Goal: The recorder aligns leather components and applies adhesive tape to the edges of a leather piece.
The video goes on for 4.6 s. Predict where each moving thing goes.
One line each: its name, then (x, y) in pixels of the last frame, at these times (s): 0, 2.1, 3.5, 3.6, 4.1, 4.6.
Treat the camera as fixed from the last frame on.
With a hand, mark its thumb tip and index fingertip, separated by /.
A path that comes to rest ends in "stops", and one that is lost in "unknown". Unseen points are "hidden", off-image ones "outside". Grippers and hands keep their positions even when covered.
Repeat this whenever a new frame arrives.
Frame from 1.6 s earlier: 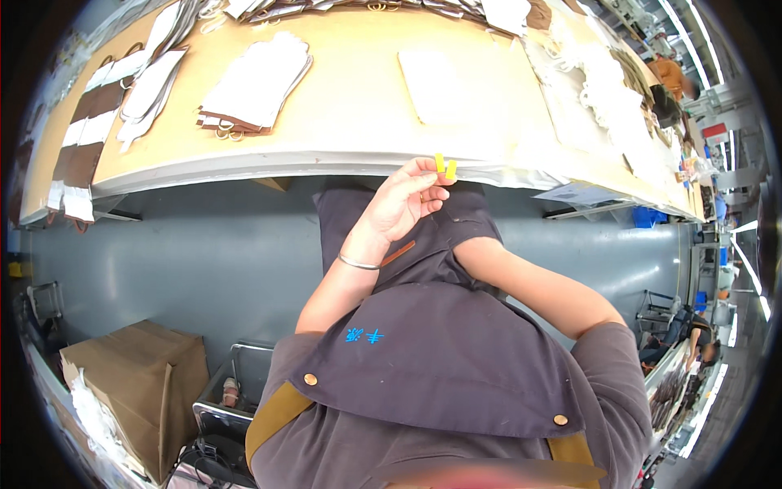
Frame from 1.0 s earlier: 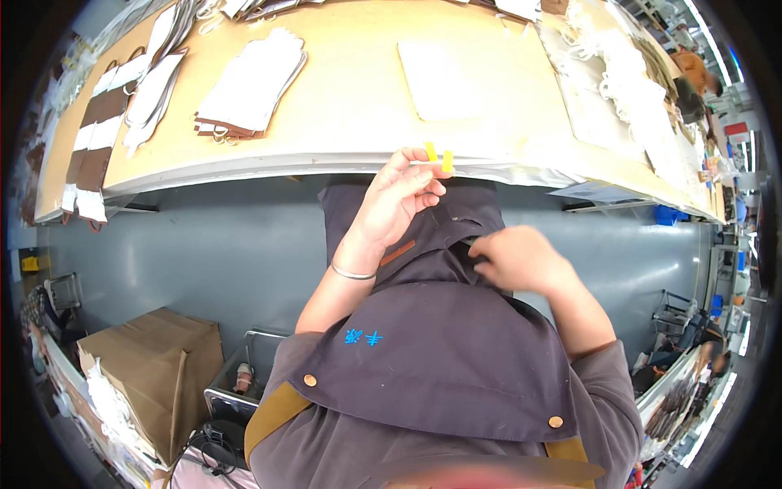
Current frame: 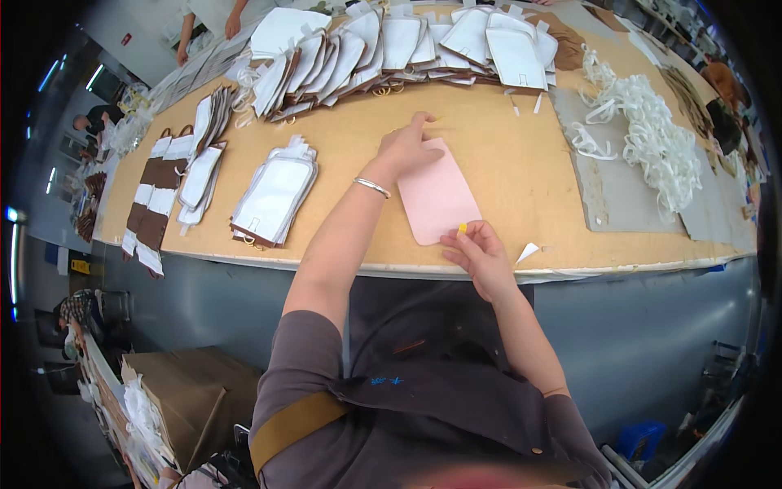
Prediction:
pink leather piece: (436, 192) hidden (458, 257) stops
yellow adhesive tape strip: (463, 227) (435, 263) (432, 258) (432, 259) (430, 256) (430, 252)
right hand: (460, 234)/(463, 233) (440, 261)/(451, 260) (458, 269)/(442, 255) (457, 269)/(441, 254) (465, 262)/(442, 254) (466, 268)/(436, 257)

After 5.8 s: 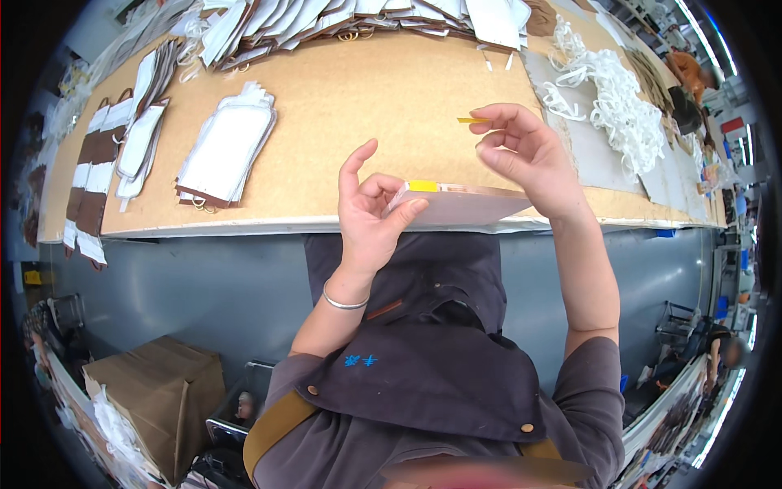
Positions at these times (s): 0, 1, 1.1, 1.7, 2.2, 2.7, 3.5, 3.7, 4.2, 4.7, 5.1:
pink leather piece: (462, 205) (463, 274) (462, 274) (459, 273) (459, 270) (478, 247) (470, 180) (466, 184) stops
yellow adhesive tape strip: (423, 186) (444, 249) (441, 249) (439, 245) (454, 231) hidden hidden hidden hidden hidden hidden
yellow adhesive tape strip: (472, 120) (443, 192) (443, 195) (441, 197) (448, 189) (462, 145) (457, 168) (430, 189) (434, 195) stops
left hand: (425, 200)/(373, 143) (430, 196)/(430, 189) (429, 196)/(429, 192) (427, 202)/(427, 199) (388, 186)/(388, 170) (427, 252)/(439, 251) (436, 197)/(430, 182) (439, 197)/(431, 184) (436, 201)/(433, 189) stops
right hand: (484, 153)/(478, 117) (478, 248)/(446, 189) (475, 249)/(445, 191) (473, 251)/(443, 194) (482, 240)/(454, 191) (482, 176)/(464, 150) (474, 164)/(477, 154) (443, 184)/(448, 179) (440, 187)/(450, 187) stops

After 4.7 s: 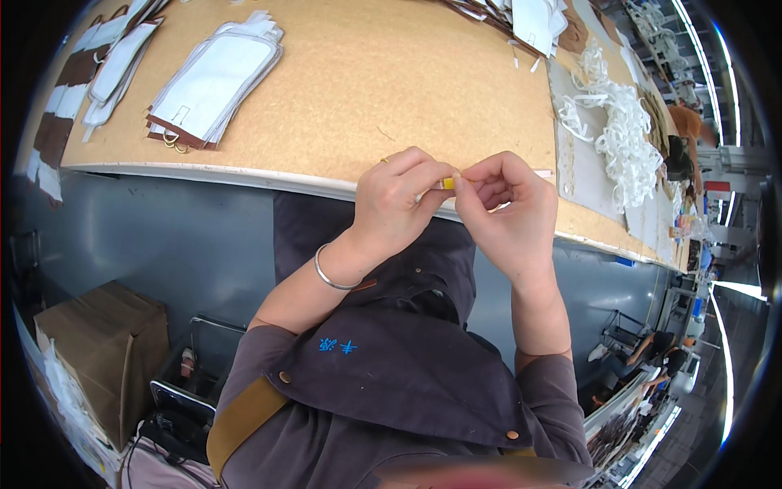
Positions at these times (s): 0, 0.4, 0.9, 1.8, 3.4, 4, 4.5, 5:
pink leather piece: (483, 183) (482, 184) (484, 184) (487, 194) (487, 212) stops
yellow adhesive tape strip: (448, 183) (449, 184) (458, 184) (442, 187) (438, 207) (451, 210) (445, 208) (456, 214)
left hand: (445, 188)/(449, 176) (446, 189)/(449, 178) (444, 192)/(450, 181) (447, 203)/(452, 173) (447, 212)/(458, 199) (440, 212)/(462, 202) (447, 213)/(464, 201) (447, 213)/(462, 203)
right hand: (461, 180)/(474, 182) (460, 182)/(473, 183) (460, 183)/(474, 177) (483, 197)/(486, 186) (498, 202)/(493, 198) (505, 206)/(499, 202) (501, 210)/(495, 201) (502, 207)/(500, 205)

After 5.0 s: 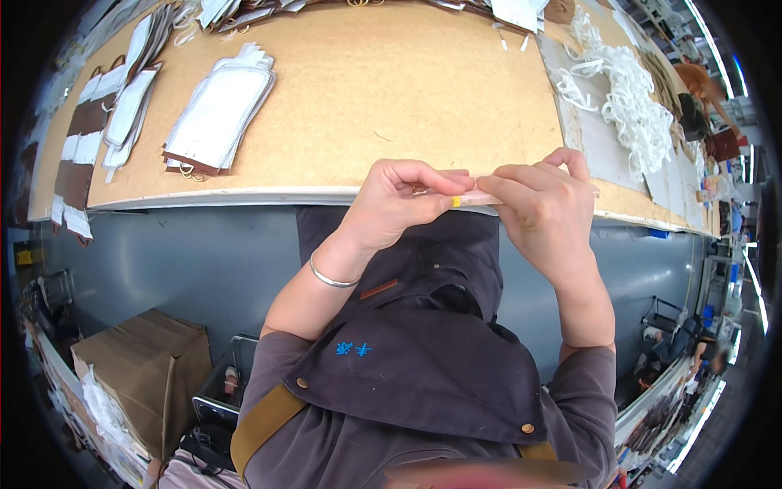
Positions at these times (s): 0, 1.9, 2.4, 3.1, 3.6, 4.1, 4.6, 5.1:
pink leather piece: (489, 199) (498, 199) (499, 198) (495, 200) (494, 202) (502, 184) (491, 187) (489, 189)
yellow adhesive tape strip: (455, 202) (457, 203) (458, 202) (451, 203) (461, 204) (460, 181) stops
right hand: (499, 188)/(495, 187) (513, 192)/(506, 184) (509, 194)/(502, 183) (506, 197)/(500, 185) (508, 196)/(501, 187) (506, 192)/(512, 181) (511, 194)/(518, 200) (515, 196)/(517, 198)

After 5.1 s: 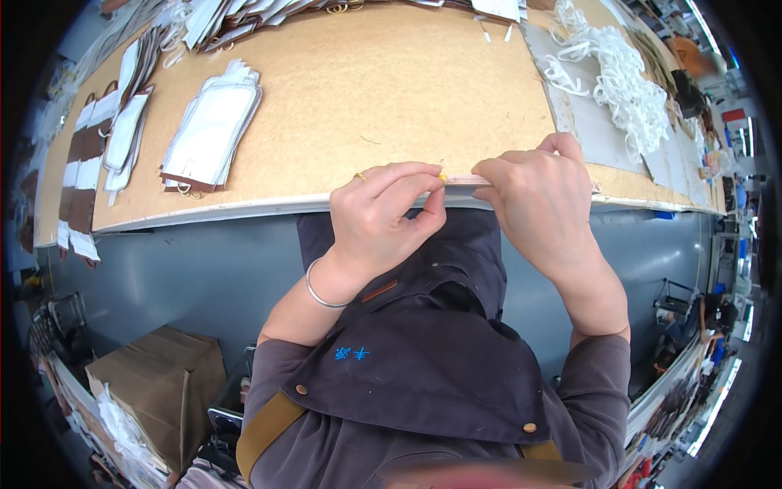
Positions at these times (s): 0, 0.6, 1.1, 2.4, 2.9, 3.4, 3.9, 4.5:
pink leather piece: (474, 183) (469, 185) (467, 187) (471, 210) (499, 209) (475, 276) (466, 301) (461, 303)
yellow adhesive tape strip: hidden hidden hidden hidden (507, 132) (445, 236) (426, 276) (423, 284)
yellow adhesive tape strip: (442, 178) (438, 182) (430, 178) (348, 133) (340, 131) stops
left hand: (429, 191)/(434, 184) (424, 190)/(428, 184) (415, 181)/(413, 171) (346, 141)/(346, 135) (337, 138)/(328, 119) (431, 238)/(447, 221) (419, 274)/(419, 266) (413, 281)/(417, 274)
right hand: (502, 188)/(504, 190) (500, 188)/(501, 192) (489, 194)/(494, 184) (485, 207)/(492, 188) (504, 181)/(487, 182) (456, 235)/(445, 256) (443, 268)/(431, 281) (439, 273)/(427, 288)

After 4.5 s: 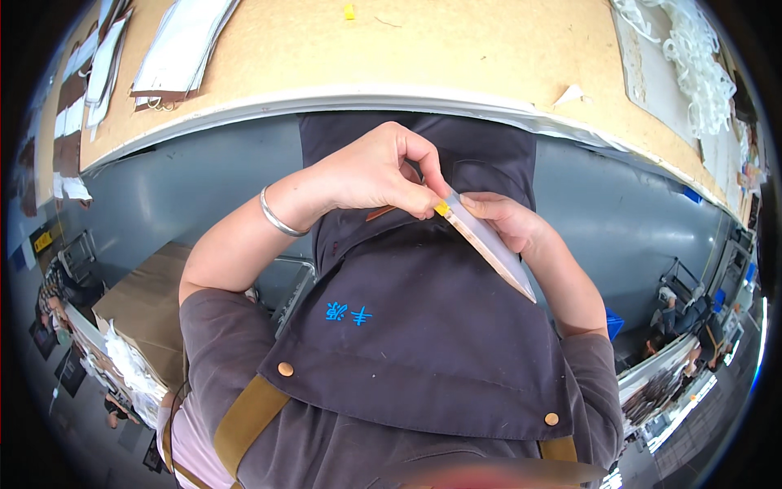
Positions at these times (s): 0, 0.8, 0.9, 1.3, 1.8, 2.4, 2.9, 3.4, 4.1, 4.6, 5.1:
yellow adhesive tape strip: (442, 209) (437, 205) (439, 205) (432, 194) (439, 204) (435, 202) (437, 201) (437, 196) stops
left hand: (430, 207)/(436, 198) (432, 200)/(433, 197) (430, 203)/(431, 198) (427, 208)/(431, 197) (430, 205)/(435, 195) (429, 194)/(435, 192) (421, 189)/(440, 190) (426, 191)/(442, 188) (431, 202)/(436, 192) (434, 205)/(432, 196) (433, 209)/(430, 198)

